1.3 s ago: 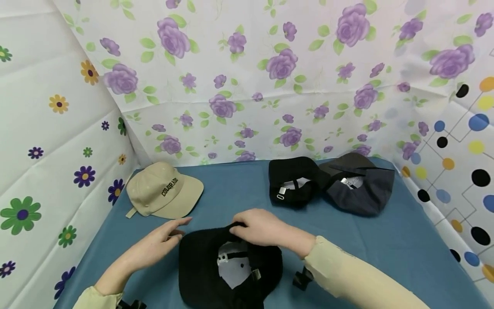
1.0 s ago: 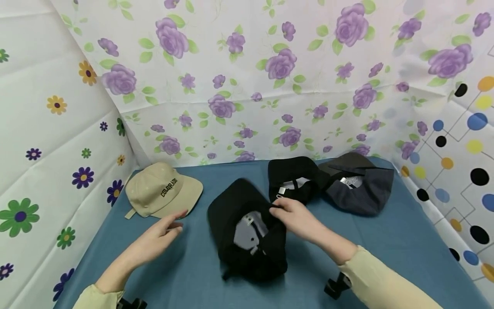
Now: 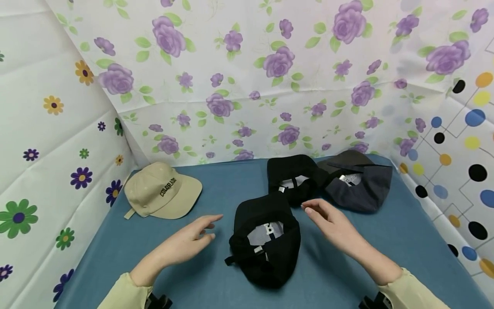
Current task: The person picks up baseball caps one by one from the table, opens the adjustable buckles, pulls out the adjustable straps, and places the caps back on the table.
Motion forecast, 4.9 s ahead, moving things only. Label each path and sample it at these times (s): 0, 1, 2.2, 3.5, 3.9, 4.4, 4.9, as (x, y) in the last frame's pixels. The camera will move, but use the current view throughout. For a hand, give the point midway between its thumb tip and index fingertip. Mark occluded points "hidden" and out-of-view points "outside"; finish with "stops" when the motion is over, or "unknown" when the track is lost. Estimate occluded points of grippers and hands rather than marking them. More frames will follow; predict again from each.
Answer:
left hand: (220, 221) (251, 236) (259, 235) (261, 233) (260, 235) (251, 232) (259, 238)
right hand: (299, 206) (266, 241) (271, 225) (265, 228) (269, 227) (271, 223) (266, 232)

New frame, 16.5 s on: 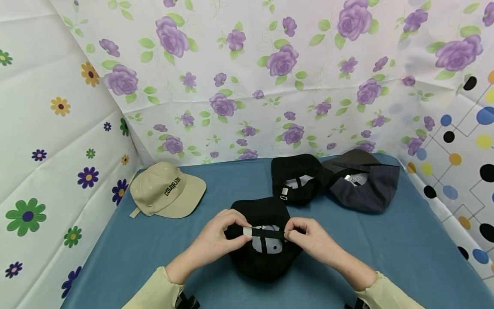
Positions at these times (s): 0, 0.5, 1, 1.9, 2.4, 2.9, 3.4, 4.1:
left hand: (248, 231) (247, 232) (246, 232) (244, 231) (243, 230) (242, 229) (239, 226) (237, 230)
right hand: (283, 233) (277, 230) (279, 232) (284, 231) (287, 230) (289, 228) (290, 222) (292, 223)

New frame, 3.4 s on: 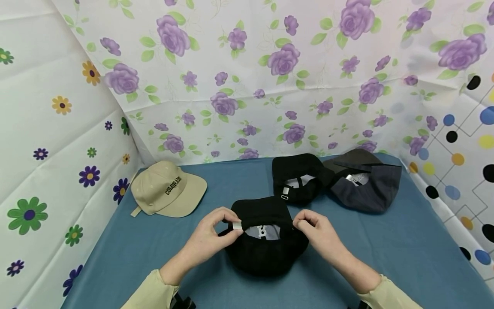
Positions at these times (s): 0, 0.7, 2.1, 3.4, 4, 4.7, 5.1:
black baseball cap with metal buckle: (265, 237) (265, 236) (263, 239) (259, 237) (259, 236) (241, 184) (240, 179)
left hand: (240, 226) (238, 230) (234, 234) (226, 229) (224, 230) (212, 181) (211, 174)
right hand: (291, 221) (293, 223) (295, 222) (281, 226) (290, 232) (271, 182) (264, 176)

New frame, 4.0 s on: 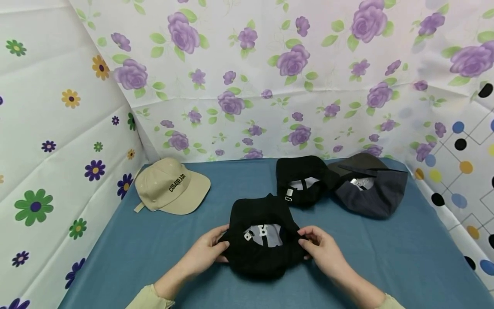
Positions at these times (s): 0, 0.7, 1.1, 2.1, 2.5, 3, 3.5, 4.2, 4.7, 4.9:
black baseball cap with metal buckle: (262, 237) (246, 184) (244, 179) stops
beige Colorado baseball cap: (171, 186) (171, 186) (171, 186) (171, 186) (171, 186) (171, 186) (171, 186) (171, 187) (166, 190) (174, 203)
left hand: (227, 230) (216, 179) (216, 173) (218, 189) (212, 203) (170, 188) (129, 182) (141, 186) (139, 176) (150, 180)
right hand: (294, 234) (276, 183) (269, 177) (282, 194) (282, 209) (251, 216) (209, 224) (209, 223) (237, 219) (261, 216)

